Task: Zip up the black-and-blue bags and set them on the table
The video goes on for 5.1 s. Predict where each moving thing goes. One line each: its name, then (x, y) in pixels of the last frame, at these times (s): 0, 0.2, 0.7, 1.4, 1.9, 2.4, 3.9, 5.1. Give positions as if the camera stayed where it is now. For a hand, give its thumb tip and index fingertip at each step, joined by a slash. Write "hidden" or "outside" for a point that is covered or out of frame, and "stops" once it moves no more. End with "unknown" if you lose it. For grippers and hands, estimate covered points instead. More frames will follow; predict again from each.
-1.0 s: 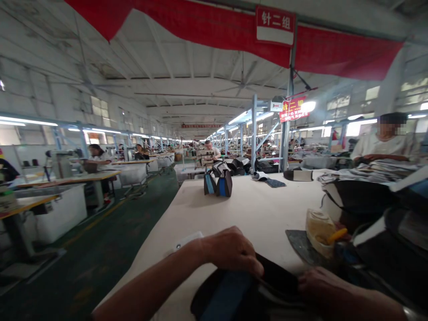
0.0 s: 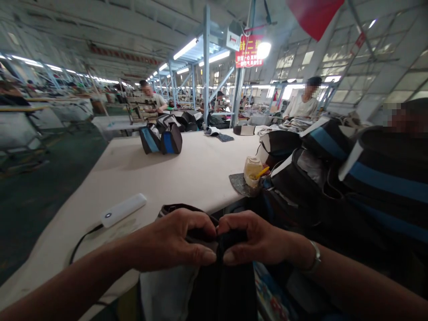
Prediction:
black bag with blue stripe and grey lining: (201, 276) (205, 273) (206, 273) (199, 281) (219, 291) (212, 276) (212, 288) (210, 286)
left hand: (217, 259)/(217, 243) (224, 254)/(216, 247) (213, 249)/(214, 252) (217, 244)/(207, 259) (219, 262)/(213, 277) (192, 237)/(187, 245) (211, 260)/(208, 265) (209, 260)/(204, 268)
right hand: (227, 267)/(221, 247) (227, 254)/(224, 240) (223, 251)/(221, 243) (225, 260)/(223, 262) (239, 253)/(238, 258) (216, 243)/(211, 231) (227, 253)/(221, 250) (219, 245)/(221, 249)

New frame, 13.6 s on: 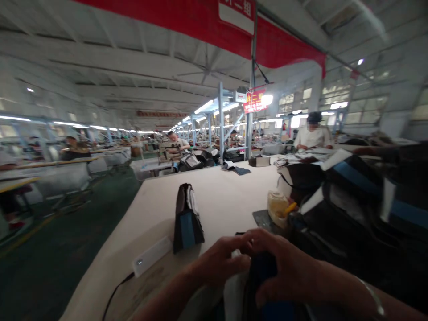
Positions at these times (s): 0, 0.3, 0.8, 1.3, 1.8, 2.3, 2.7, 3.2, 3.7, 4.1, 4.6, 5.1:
black bag with royal-blue stripe: (261, 285) outside outside outside outside outside outside outside (257, 302) outside stops
left hand: (254, 260)/(255, 262) (270, 281)/(273, 264) (274, 288)/(269, 296) (281, 285)/(268, 290) (264, 280)/(267, 292) (273, 273)/(264, 294) (282, 303)/(274, 314) (274, 288)/(275, 296) (258, 290)/(252, 281) (255, 301)/(245, 302) (261, 294)/(253, 299) (257, 294)/(255, 298)
right hand: (260, 313)/(240, 245) outside/(257, 250) (285, 309)/(274, 283) (283, 287)/(276, 280) (273, 284)/(274, 276) (285, 298)/(280, 300) (300, 294)/(287, 286) (296, 294)/(294, 292) (256, 274)/(262, 278) outside/(257, 285) (270, 307)/(262, 286) (268, 298)/(262, 286)

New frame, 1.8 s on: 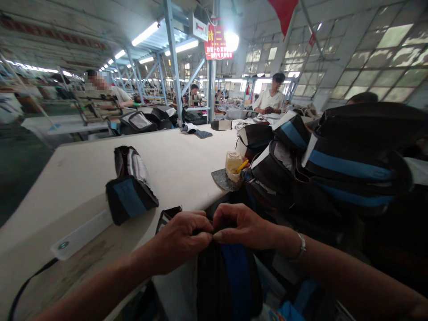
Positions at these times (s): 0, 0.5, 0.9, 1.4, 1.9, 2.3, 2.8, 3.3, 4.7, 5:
black bag with royal-blue stripe: (221, 272) (216, 282) (221, 283) (230, 267) (200, 257) (185, 295) (186, 293) (186, 292) (190, 293) (190, 290)
left hand: (207, 238)/(209, 247) (215, 231)/(206, 250) (221, 256)/(213, 266) (214, 247)/(214, 255) (193, 258)/(193, 244) (186, 274)/(178, 274) (196, 262)/(189, 266) (192, 262)/(192, 264) (196, 255)/(191, 263) (194, 252)/(187, 269)
right hand: (215, 240)/(217, 232) (225, 248)/(221, 251) (237, 245)/(227, 240) (233, 248)/(233, 244) (193, 241)/(202, 240) (204, 289)/(195, 251) (204, 271)/(201, 250) (203, 263)/(201, 249) (205, 264)/(205, 250) (200, 256)/(203, 245)

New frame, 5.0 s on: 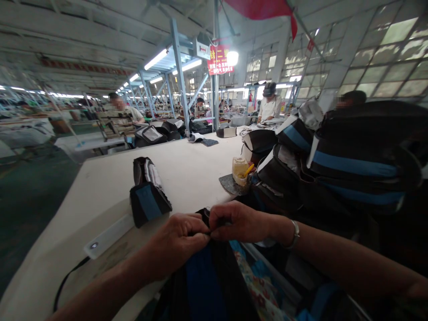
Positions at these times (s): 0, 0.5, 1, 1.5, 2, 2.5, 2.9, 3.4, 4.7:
black bag with royal-blue stripe: (206, 276) (204, 282) (208, 282) (210, 283) (219, 281) (220, 286) (221, 285) (221, 284) (228, 277)
left hand: (208, 239)/(203, 253) (213, 235)/(196, 250) (211, 246)/(200, 260) (202, 252)/(193, 266) (211, 246)/(198, 262) (203, 245)/(206, 257) (203, 259)/(201, 265) (204, 261)/(200, 267) (212, 229)/(213, 242)
right hand: (213, 241)/(216, 234) (223, 250)/(218, 251) (215, 253)/(226, 252) (216, 256)/(230, 253) (213, 255)/(220, 253) (216, 260)/(226, 258) (209, 271)/(232, 256) (226, 226)/(226, 244) (237, 245)/(239, 248)

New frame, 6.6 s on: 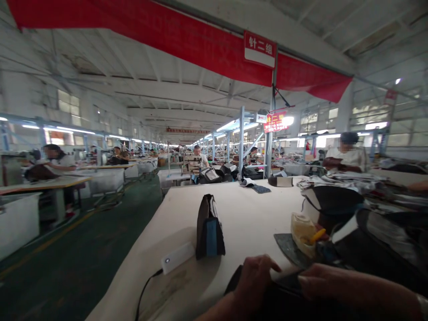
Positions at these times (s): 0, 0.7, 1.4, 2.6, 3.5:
black bag with royal-blue stripe: (278, 299) (296, 318) outside (287, 319) outside
left hand: (264, 253)/(278, 271) (308, 289)/(290, 288) (303, 307)/(296, 312) (288, 312)/(281, 307) (291, 296)/(286, 310)
right hand: (305, 289)/(308, 305) (306, 282)/(299, 265) (311, 312)/(308, 302) (311, 320)/(307, 310) (311, 304)/(309, 304)

